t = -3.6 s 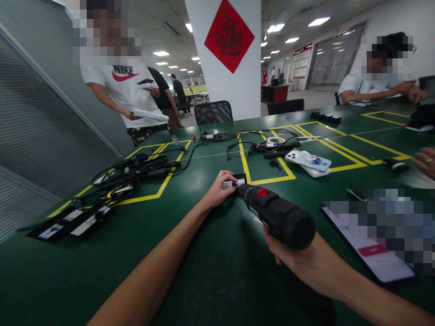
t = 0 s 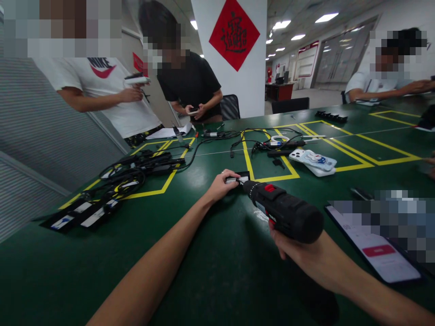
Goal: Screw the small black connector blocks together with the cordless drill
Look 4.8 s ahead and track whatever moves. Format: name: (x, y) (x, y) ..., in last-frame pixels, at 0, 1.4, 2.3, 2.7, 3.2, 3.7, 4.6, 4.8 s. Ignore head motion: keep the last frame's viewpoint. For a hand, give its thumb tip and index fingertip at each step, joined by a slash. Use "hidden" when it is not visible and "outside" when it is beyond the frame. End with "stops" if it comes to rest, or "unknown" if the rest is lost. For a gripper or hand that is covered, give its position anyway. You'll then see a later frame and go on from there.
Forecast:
right hand: (274, 232)/(268, 227) (272, 231)/(273, 241) (272, 231)/(282, 256) (272, 231)/(278, 251) (273, 232)/(268, 232) (272, 230)/(282, 255) (272, 231)/(271, 239) (273, 230)/(272, 238)

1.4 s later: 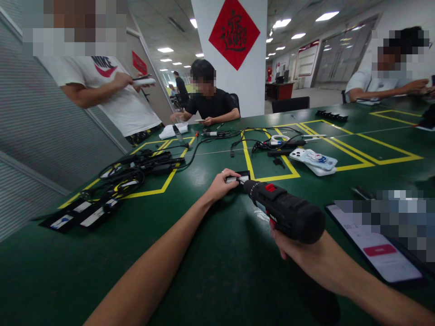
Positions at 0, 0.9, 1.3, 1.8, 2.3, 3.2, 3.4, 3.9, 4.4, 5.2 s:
right hand: (273, 231)/(274, 241) (273, 230)/(283, 255) (273, 231)/(279, 251) (274, 231)/(269, 231) (273, 230)/(283, 254) (273, 231)/(272, 239) (273, 230)/(273, 238) (273, 229)/(276, 247) (274, 230)/(284, 256) (273, 231)/(285, 253)

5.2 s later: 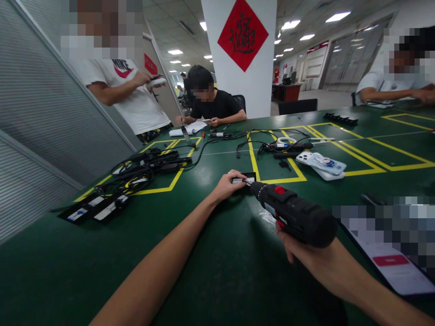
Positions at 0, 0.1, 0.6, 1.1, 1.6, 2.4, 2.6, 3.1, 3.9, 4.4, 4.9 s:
right hand: (279, 234)/(292, 257) (280, 233)/(291, 255) (282, 233)/(293, 254) (282, 232)/(291, 251) (282, 233)/(292, 252) (280, 232)/(288, 249) (280, 233)/(290, 252) (280, 232)/(284, 248) (283, 231)/(292, 253) (282, 232)/(292, 255) (282, 229)/(281, 239)

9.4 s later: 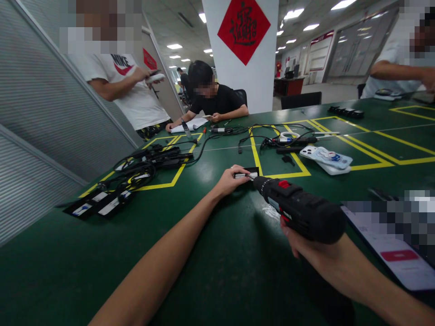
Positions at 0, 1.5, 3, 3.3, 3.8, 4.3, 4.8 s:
right hand: (284, 228)/(295, 250) (286, 228)/(287, 237) (287, 227)/(293, 247) (287, 226)/(286, 235) (288, 227)/(289, 241) (287, 230)/(293, 253) (286, 229)/(293, 251)

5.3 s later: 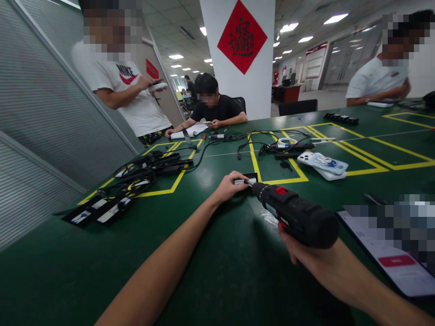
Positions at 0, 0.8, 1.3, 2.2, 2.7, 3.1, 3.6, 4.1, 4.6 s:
right hand: (284, 235)/(288, 254) (283, 234)/(292, 260) (283, 234)/(279, 234) (277, 238)/(278, 241) (284, 237)/(279, 229) (283, 237)/(284, 245) (282, 242)/(275, 227) (279, 250)/(292, 271) (284, 244)/(300, 273)

